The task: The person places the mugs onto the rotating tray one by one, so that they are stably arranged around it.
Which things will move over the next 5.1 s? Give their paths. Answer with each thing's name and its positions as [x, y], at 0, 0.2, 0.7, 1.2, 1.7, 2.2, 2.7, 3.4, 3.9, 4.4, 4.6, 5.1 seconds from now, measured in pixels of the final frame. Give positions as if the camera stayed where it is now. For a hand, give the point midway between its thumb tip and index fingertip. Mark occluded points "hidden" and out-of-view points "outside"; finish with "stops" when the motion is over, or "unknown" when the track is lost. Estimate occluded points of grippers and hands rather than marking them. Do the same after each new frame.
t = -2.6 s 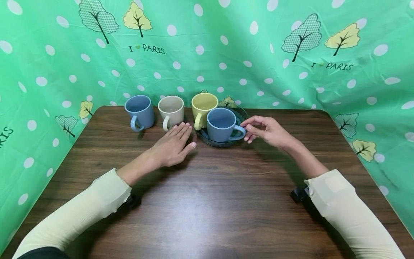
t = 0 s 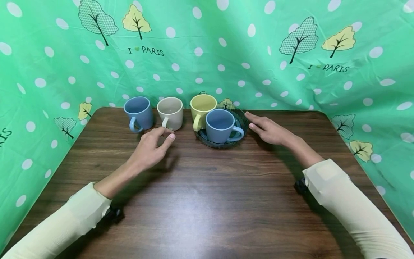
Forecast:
blue mug: [220, 126] [220, 126] [220, 126] [218, 126] [217, 126] [216, 125] [215, 125] [213, 124] [212, 124] [211, 123] stops
yellow mug: [202, 109] [202, 109] [202, 108] [203, 107] [203, 106] [203, 105] [204, 105] [205, 103] [206, 101] [207, 101] stops
left hand: [179, 135] [176, 133] [171, 128] [169, 124] [169, 124] [171, 124] [173, 125] stops
right hand: [254, 120] [254, 120] [254, 120] [255, 122] [255, 123] [256, 124] [256, 125] [257, 127] [256, 129] unknown

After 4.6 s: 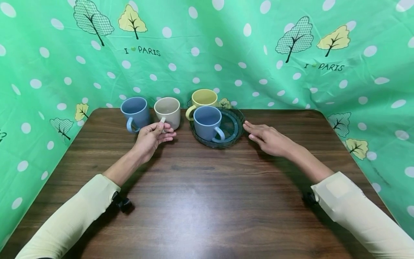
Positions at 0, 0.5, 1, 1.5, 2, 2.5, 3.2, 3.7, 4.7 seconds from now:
beige mug: [168, 113] [167, 113] [168, 113] [167, 112] [167, 112] [170, 113] [171, 116] [172, 120] [172, 121]
left hand: [172, 124] [172, 125] [172, 125] [171, 125] [171, 125] [173, 127] [173, 131] [173, 135] [173, 138]
right hand: [253, 131] [253, 134] [253, 134] [253, 134] [253, 127] [250, 120] [244, 113] [242, 112] [238, 113]

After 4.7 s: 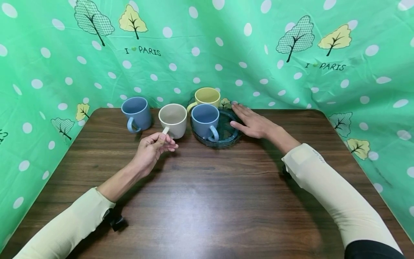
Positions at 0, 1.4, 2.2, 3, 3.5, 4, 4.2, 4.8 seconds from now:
blue mug: [205, 120] [203, 118] [201, 116] [201, 113] [201, 112] [202, 111] stops
yellow mug: [208, 98] [212, 98] [216, 100] [219, 101] [221, 101] [223, 102] stops
right hand: [239, 113] [244, 119] [248, 124] [251, 129] [251, 133] [251, 135] stops

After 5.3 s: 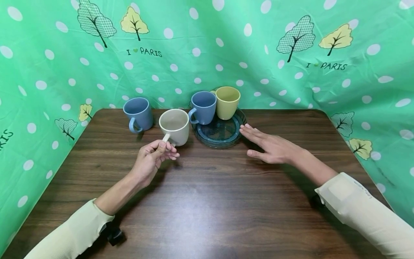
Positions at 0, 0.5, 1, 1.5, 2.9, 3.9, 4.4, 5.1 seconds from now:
beige mug: [175, 127] [175, 124] [178, 120] [182, 117] [199, 114] [203, 115] stops
blue mug: [204, 108] [205, 107] [206, 106] [207, 105] [210, 101] stops
left hand: [174, 145] [175, 142] [178, 138] [184, 134] [205, 130] [212, 132] [216, 133] [223, 134]
right hand: [251, 142] [249, 144] [249, 145] [247, 147] [245, 149] unknown

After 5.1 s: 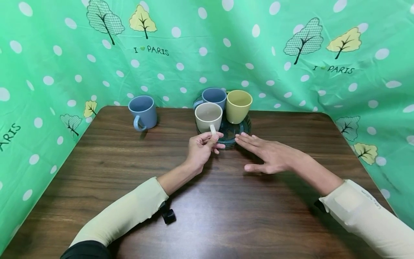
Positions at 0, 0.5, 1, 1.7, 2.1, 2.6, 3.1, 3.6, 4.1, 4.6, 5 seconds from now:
left hand: [227, 134] [227, 133] [226, 133] [224, 133] [221, 134] [217, 133] [209, 131] [198, 130] [193, 129] [184, 127] [177, 126]

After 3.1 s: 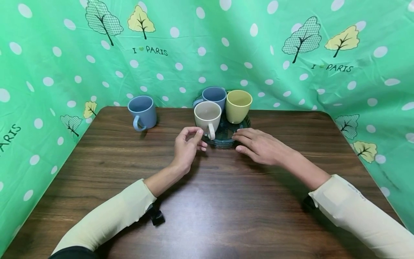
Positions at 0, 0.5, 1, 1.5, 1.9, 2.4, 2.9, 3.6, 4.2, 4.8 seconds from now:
left hand: [208, 130] [198, 129] [193, 129] [183, 127] [177, 126] [169, 127] [164, 128] [154, 129] [147, 129] [140, 126]
right hand: [242, 145] [247, 139] [253, 135] [257, 133] [258, 131] [258, 130] [257, 130] [257, 131] [257, 133] [256, 136]

